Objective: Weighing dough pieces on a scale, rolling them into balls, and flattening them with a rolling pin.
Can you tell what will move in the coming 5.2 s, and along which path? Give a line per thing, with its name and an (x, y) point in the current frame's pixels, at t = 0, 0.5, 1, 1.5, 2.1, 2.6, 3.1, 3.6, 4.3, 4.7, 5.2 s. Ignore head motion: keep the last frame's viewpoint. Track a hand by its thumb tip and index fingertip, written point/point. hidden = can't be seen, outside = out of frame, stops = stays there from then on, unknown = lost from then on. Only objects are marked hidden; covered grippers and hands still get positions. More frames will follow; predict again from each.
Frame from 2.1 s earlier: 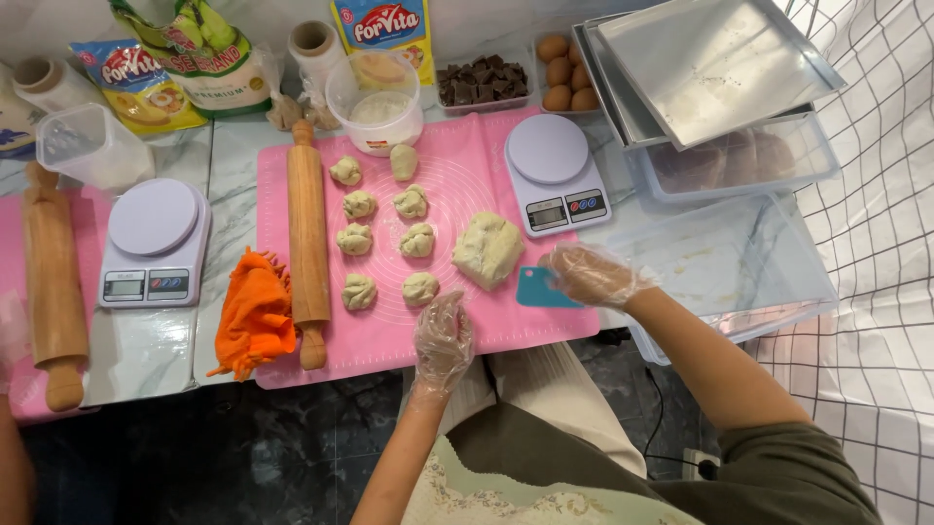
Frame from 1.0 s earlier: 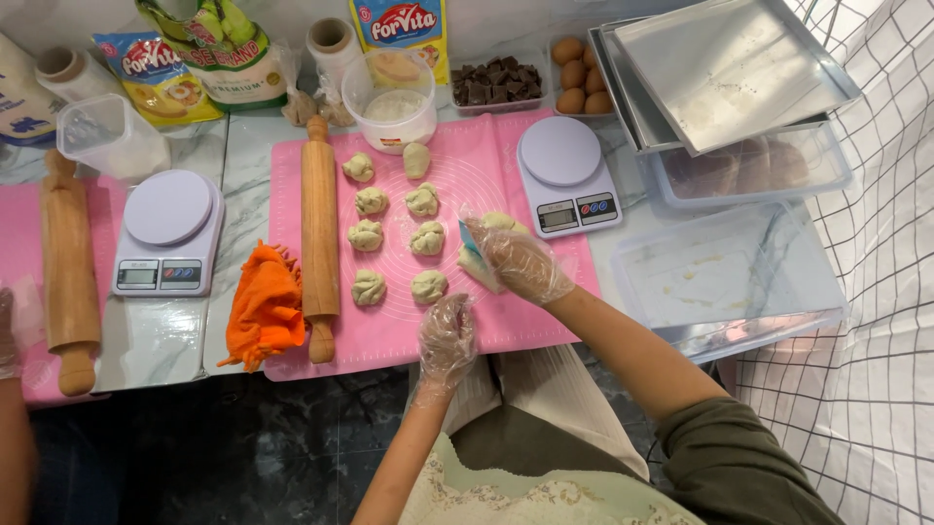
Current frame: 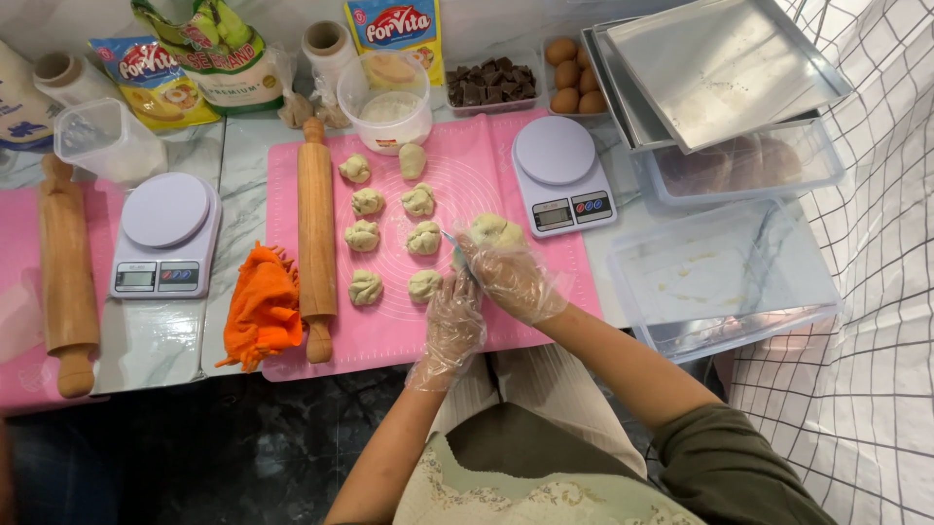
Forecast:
blue dough scraper: (460, 254) (467, 254) (469, 244) (472, 254) (534, 280) (550, 291) (550, 291) (550, 291) (550, 291) (550, 291) (541, 291)
small oval dough piece: hidden hidden (469, 274) (466, 275) (468, 273) (466, 260) (524, 245) (615, 194) (565, 157) stops
left hand: (470, 306)/(479, 279) (473, 309)/(473, 278) (475, 309)/(472, 283) (479, 303)/(472, 283) (463, 292)/(471, 276) (454, 266)/(452, 272) (538, 270)/(527, 248) (468, 283)/(472, 282) (470, 297)/(470, 293) (470, 294)/(469, 289) (470, 291)/(467, 284)
right hand: (485, 267)/(483, 238) (468, 246)/(475, 238) (486, 260)/(480, 231) (498, 272)/(482, 251) (575, 273)/(572, 274) (570, 268)/(575, 264) (520, 241)/(517, 220) (594, 169)/(606, 167) (551, 140)/(568, 123) (594, 144)/(595, 132) (552, 315)/(546, 264)

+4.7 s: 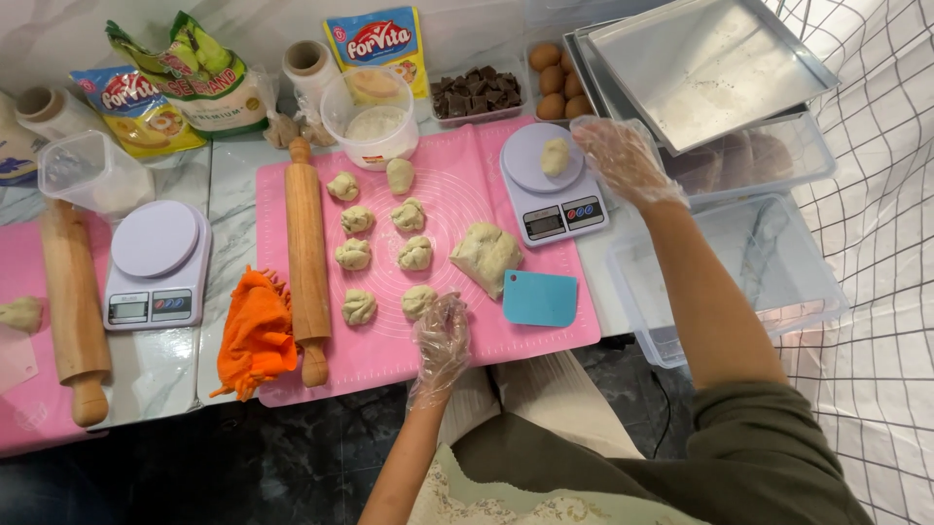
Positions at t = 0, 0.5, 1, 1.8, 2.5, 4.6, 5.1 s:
large dough lump: (486, 257) (486, 257) (486, 257) (484, 253) (695, 230) hidden (789, 237)
clear plastic lid: hidden hidden hidden hidden hidden outside (703, 43)
left hand: (460, 305)/(459, 300) (460, 302)/(457, 295) (463, 304)/(461, 300) (460, 306)/(458, 299) (461, 301)/(460, 298) (472, 297)/(461, 282) (575, 295)/(543, 245)
right hand: (579, 146)/(579, 134) (546, 319)/(538, 269) (565, 296)/(549, 288) (460, 269)/(460, 240) (671, 225)/(713, 182) outside (812, 35)/(817, 54)

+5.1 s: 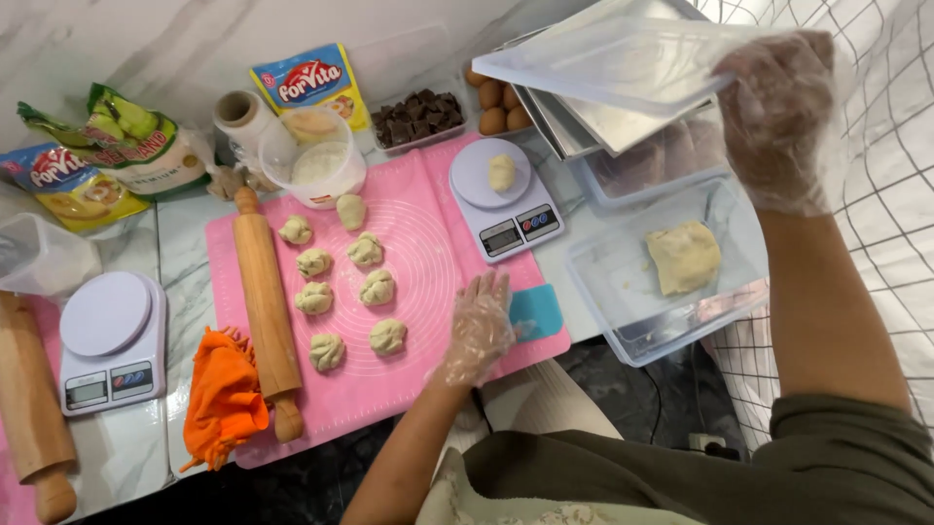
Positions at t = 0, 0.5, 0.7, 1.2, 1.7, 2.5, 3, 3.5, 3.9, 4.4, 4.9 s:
blue dough scraper: (530, 314) (532, 313) (534, 315) (614, 273) (631, 277) stops
small oval dough piece: (501, 174) (501, 174) (501, 174) (501, 174) (501, 174) (501, 174) (501, 174) (501, 174) (501, 174) (501, 166) (423, 179)
clear plastic lid: (613, 66) (705, 138) (702, 144) (722, 159) (691, 265) (688, 268) (696, 263) (714, 250) stops
clear plastic container: (674, 271) (674, 271) (674, 271) (674, 271) (674, 271) (674, 271) (700, 270) (715, 257) stops
left hand: (536, 321)/(498, 273) (540, 333)/(504, 295) (534, 326)/(510, 310) (597, 302)/(605, 285) (558, 284)/(557, 287) (597, 301)/(572, 289) (616, 293)/(602, 293) (608, 275)/(594, 269) (466, 315)/(463, 311) (430, 336)/(428, 333) (402, 348)/(381, 334)
right hand: (712, 51)/(721, 69) (823, 149)/(817, 170) (810, 160)/(812, 177) (829, 183)/(829, 193) (728, 326)/(730, 324) (706, 344)/(711, 334) (713, 337)/(720, 336) (719, 304)/(714, 291) (532, 205)/(527, 197) (501, 187)/(499, 156) (414, 186)/(417, 172)

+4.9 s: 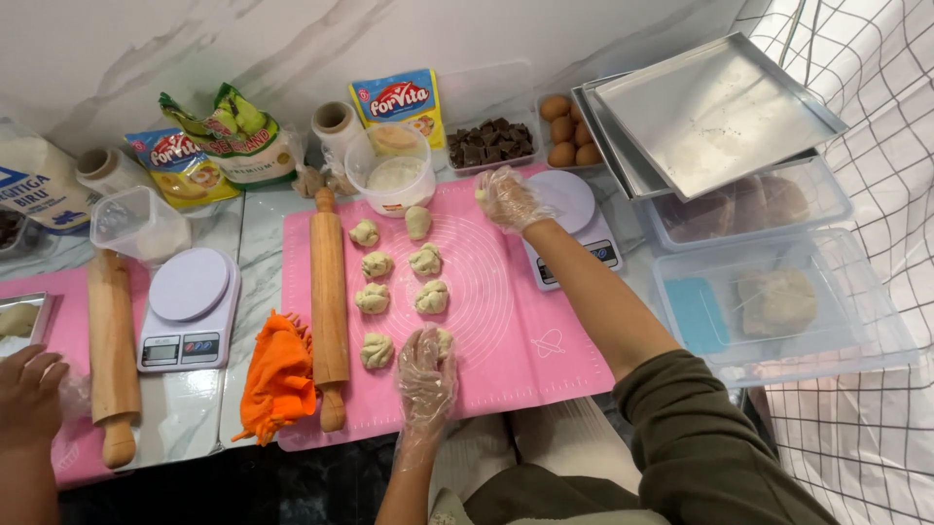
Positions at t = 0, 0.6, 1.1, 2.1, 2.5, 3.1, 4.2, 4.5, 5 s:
small oval dough piece: (487, 197) (458, 218) (458, 218) (444, 206) stops
small dough ball: (426, 261) (418, 262) (476, 177) (484, 183) stops
small dough ball: (432, 298) (424, 297) (472, 203) (478, 207) stops
small dough ball: (436, 344) (421, 344) (424, 343) (424, 346) (437, 326) hidden hidden hidden (500, 229)
small dough ball: (376, 350) (376, 350) (376, 350) (376, 350) (376, 350) hidden (463, 224) (458, 221) (453, 225)
small dough ball: (372, 299) (372, 299) (372, 299) (372, 299) (372, 299) (372, 299) (371, 293) (367, 292) (446, 263)
left hand: (451, 353)/(433, 336) (437, 344)/(412, 328) (434, 340)/(410, 328) (438, 344)/(411, 331) (451, 325)/(424, 312) (411, 333)/(377, 315) (341, 273)/(356, 269) (369, 285)/(363, 286) (426, 286)/(411, 273)
right hand: (479, 203)/(483, 190) (428, 309)/(419, 277) (470, 227)/(466, 197) (431, 218)/(448, 209) (459, 273)/(454, 268) (487, 235)/(486, 225) (460, 225)/(446, 213) (466, 235)/(454, 210) (444, 289)/(439, 259)

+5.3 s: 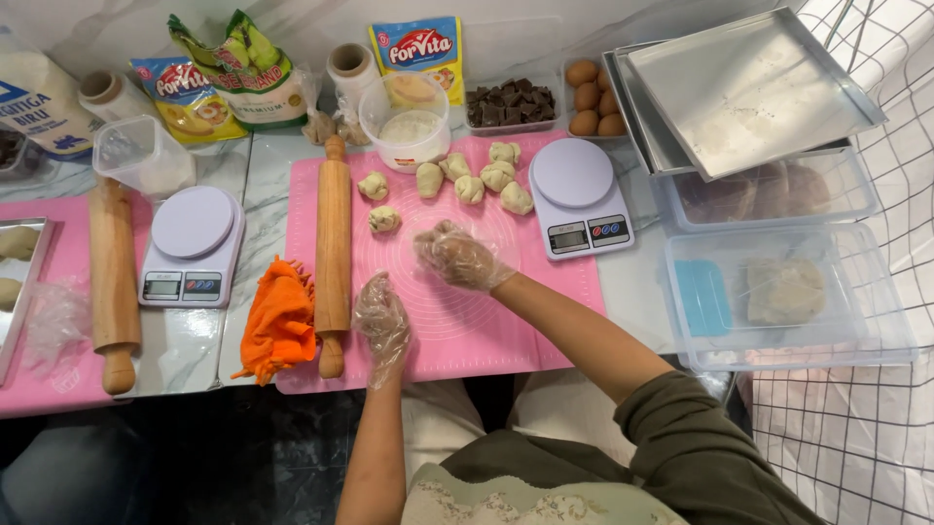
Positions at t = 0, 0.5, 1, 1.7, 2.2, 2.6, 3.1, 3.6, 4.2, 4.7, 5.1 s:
wooden rolling pin: (333, 254) (333, 254) (333, 254) (333, 254) (333, 254) (333, 254) (333, 254) (334, 255) (404, 247) (469, 234) (504, 274)
small dough ball: (430, 248) (416, 252) (422, 286) (462, 314) (452, 299) (444, 281) (449, 286) (457, 287) (449, 285) (453, 288) (423, 296)
left hand: (386, 287)/(386, 272) (379, 286)/(385, 276) (379, 287)/(384, 276) (378, 287)/(387, 275) (378, 290)/(388, 280) (430, 287)/(423, 276) (429, 282)/(408, 268) (338, 245)/(305, 247) (434, 235)/(413, 236) (486, 294)/(451, 259) (418, 288)/(415, 285)
right hand: (431, 261)/(426, 249) (436, 228)/(428, 236) (418, 303)/(420, 298) (460, 324)/(464, 318) (453, 311)/(444, 294) (459, 273)/(460, 274) (448, 294)/(444, 279) (458, 282)/(461, 265) (455, 289)/(457, 256) (491, 302)/(497, 276) (519, 321)/(537, 293)

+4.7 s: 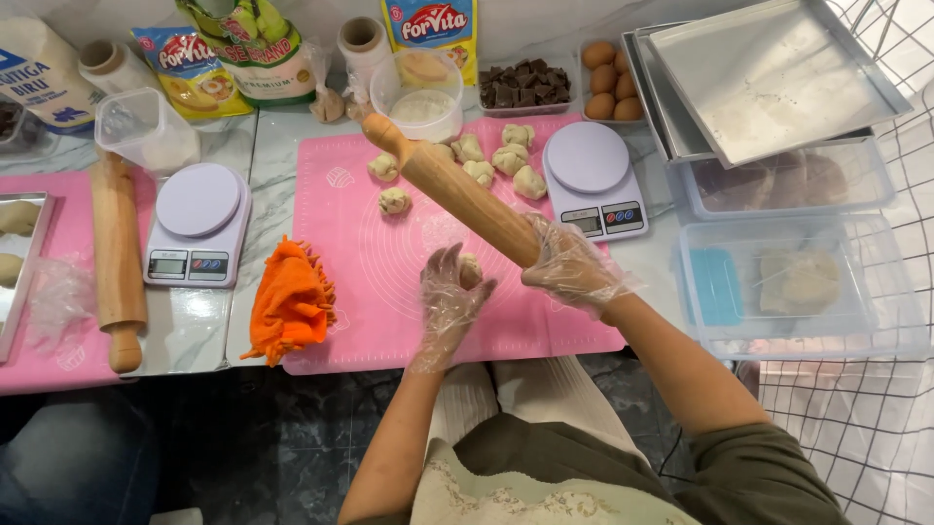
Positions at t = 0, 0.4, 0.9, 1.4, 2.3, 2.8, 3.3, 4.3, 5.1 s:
wooden rolling pin: (489, 216) (522, 257) (554, 261) stops
small dough ball: (467, 271) (433, 279) (435, 297) (473, 295) (471, 295) (477, 300) (413, 258) (453, 272) (471, 287)
left hand: (500, 278)/(464, 241) (427, 271)/(425, 268) (423, 274)/(426, 272) (434, 267)/(479, 258) (454, 282)/(475, 274) (354, 291)/(363, 265) (351, 299)/(358, 269) (440, 255)/(455, 253) (460, 255)/(474, 258)
right hand: (510, 285)/(516, 259) (537, 306)/(554, 278) (556, 296)/(556, 246) (472, 297)/(469, 271) (464, 296)/(461, 278) (465, 305)/(464, 297) (407, 264)/(413, 255) (456, 288)/(456, 273) (482, 301)/(466, 270)

